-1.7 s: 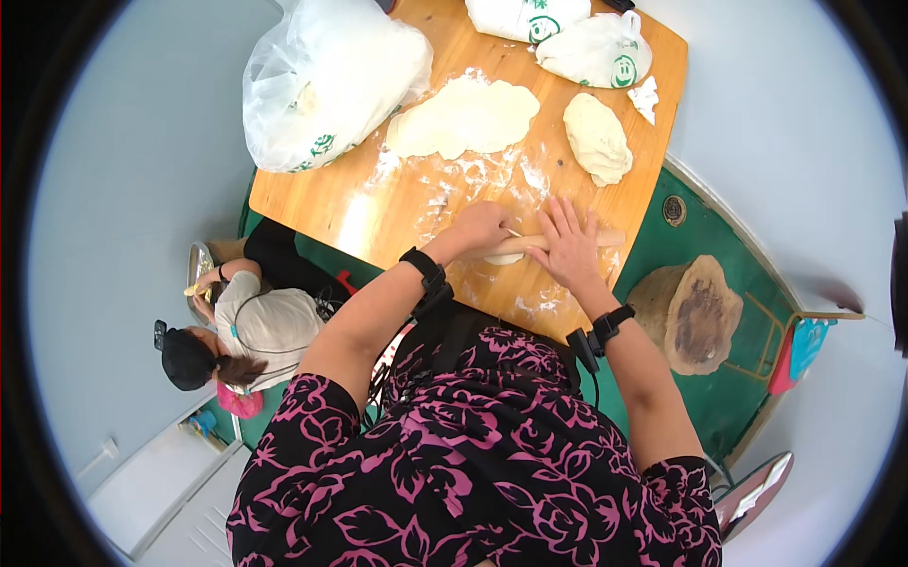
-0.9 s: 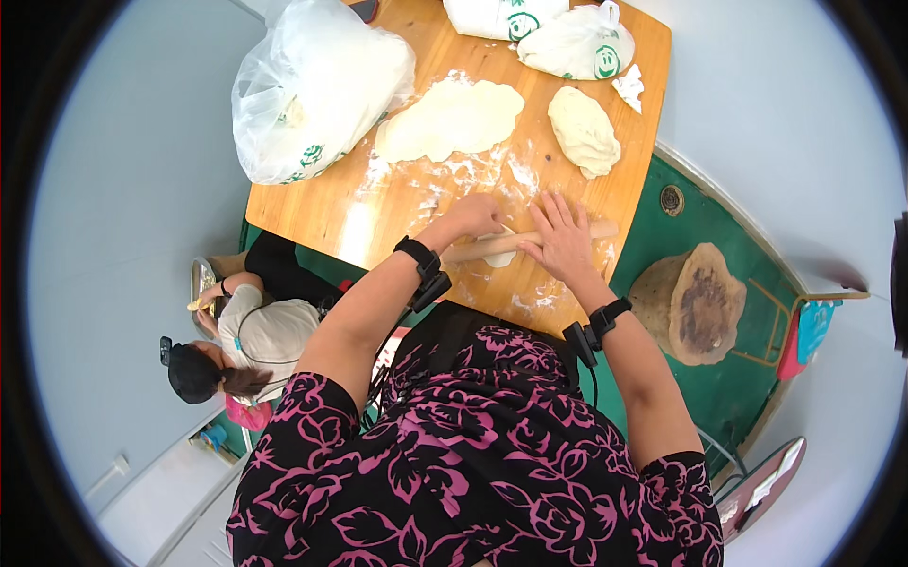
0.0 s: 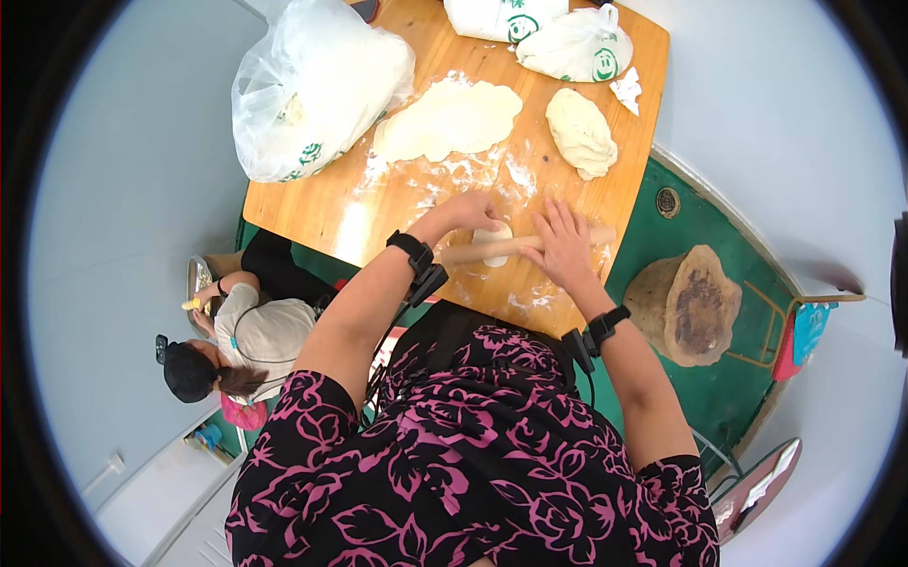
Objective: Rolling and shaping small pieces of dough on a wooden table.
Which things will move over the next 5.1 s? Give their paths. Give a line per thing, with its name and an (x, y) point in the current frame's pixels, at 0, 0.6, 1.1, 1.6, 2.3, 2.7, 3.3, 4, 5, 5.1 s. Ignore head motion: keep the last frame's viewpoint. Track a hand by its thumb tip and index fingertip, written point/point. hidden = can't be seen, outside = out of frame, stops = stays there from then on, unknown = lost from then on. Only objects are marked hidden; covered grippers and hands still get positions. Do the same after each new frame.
wooden rolling pin: (528, 245) (525, 253) (528, 267) (523, 245) (519, 235) (529, 267) (517, 247) (518, 242) (524, 254) (525, 245)
left hand: (493, 232)/(491, 226) (482, 228)/(483, 223) (486, 247)/(482, 241) (487, 227)/(487, 219) (494, 222)/(490, 217) (482, 240)/(474, 241) (490, 231)/(484, 226) (484, 229)/(476, 228) (506, 235)/(494, 229) (500, 234)/(492, 228)
right hand: (526, 251)/(543, 216) (531, 262)/(542, 229) (543, 271)/(545, 255) (533, 251)/(533, 232) (522, 241)/(531, 206) (545, 276)/(549, 263) (515, 259)/(530, 222) (517, 251)/(533, 214) (521, 257)/(537, 220) (521, 248)/(538, 209)

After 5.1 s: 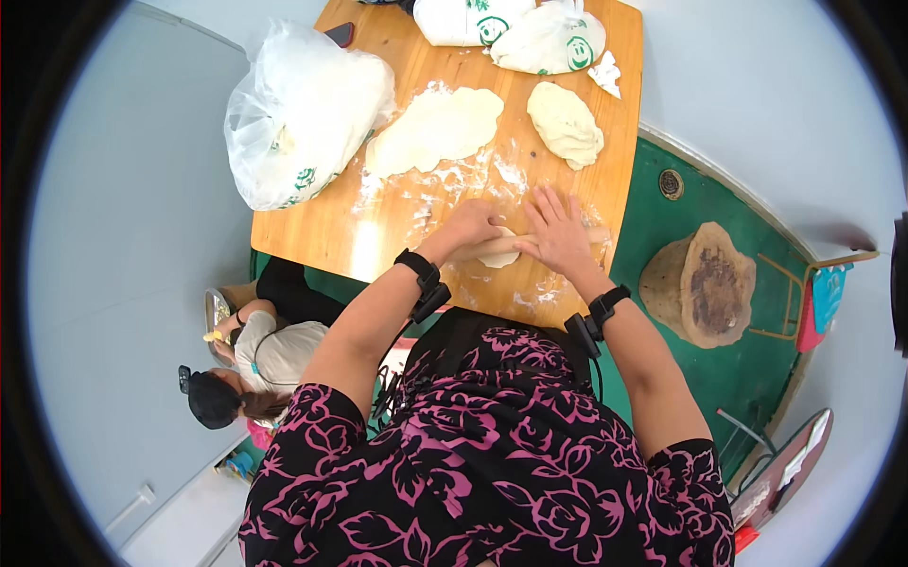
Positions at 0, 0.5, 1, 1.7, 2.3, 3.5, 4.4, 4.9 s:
wooden rolling pin: (524, 244) (521, 252) (525, 261) (520, 242) (534, 264) (519, 233) (520, 241) (524, 242)
left hand: (499, 236)/(491, 231) (488, 235)/(484, 231) (487, 243)/(474, 243) (490, 231)/(480, 226) (488, 237)/(478, 242) (485, 227)/(475, 229) (480, 231)/(472, 232) (493, 241)/(487, 236)
right hand: (521, 247)/(532, 206) (530, 263)/(532, 236) (531, 271)/(533, 249) (518, 232)/(530, 196) (549, 268)/(545, 253) (522, 211)/(529, 180) (528, 242)/(533, 209) (537, 249)/(538, 229)

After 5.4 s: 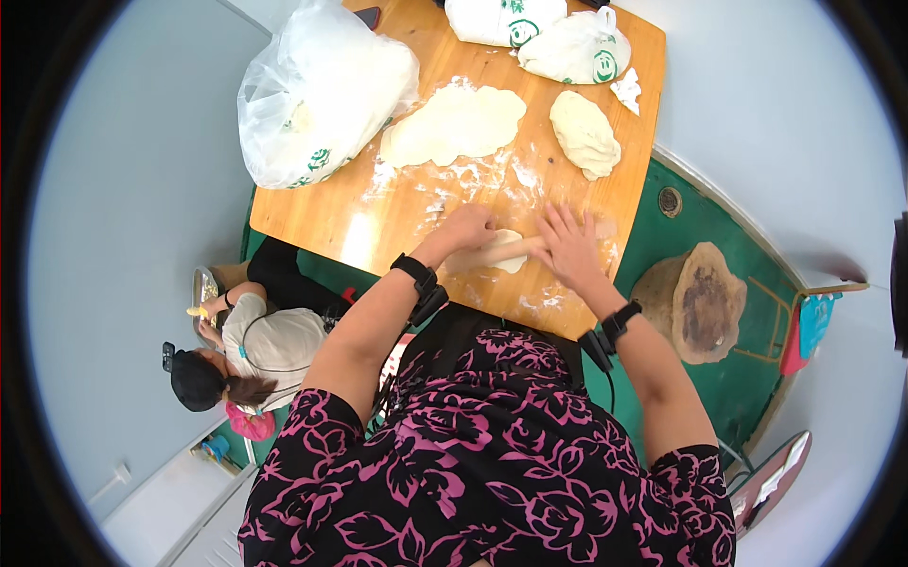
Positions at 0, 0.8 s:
small dough disc: (505, 251) (508, 230)
right hand: (536, 251)/(544, 218) (552, 266)/(554, 254)

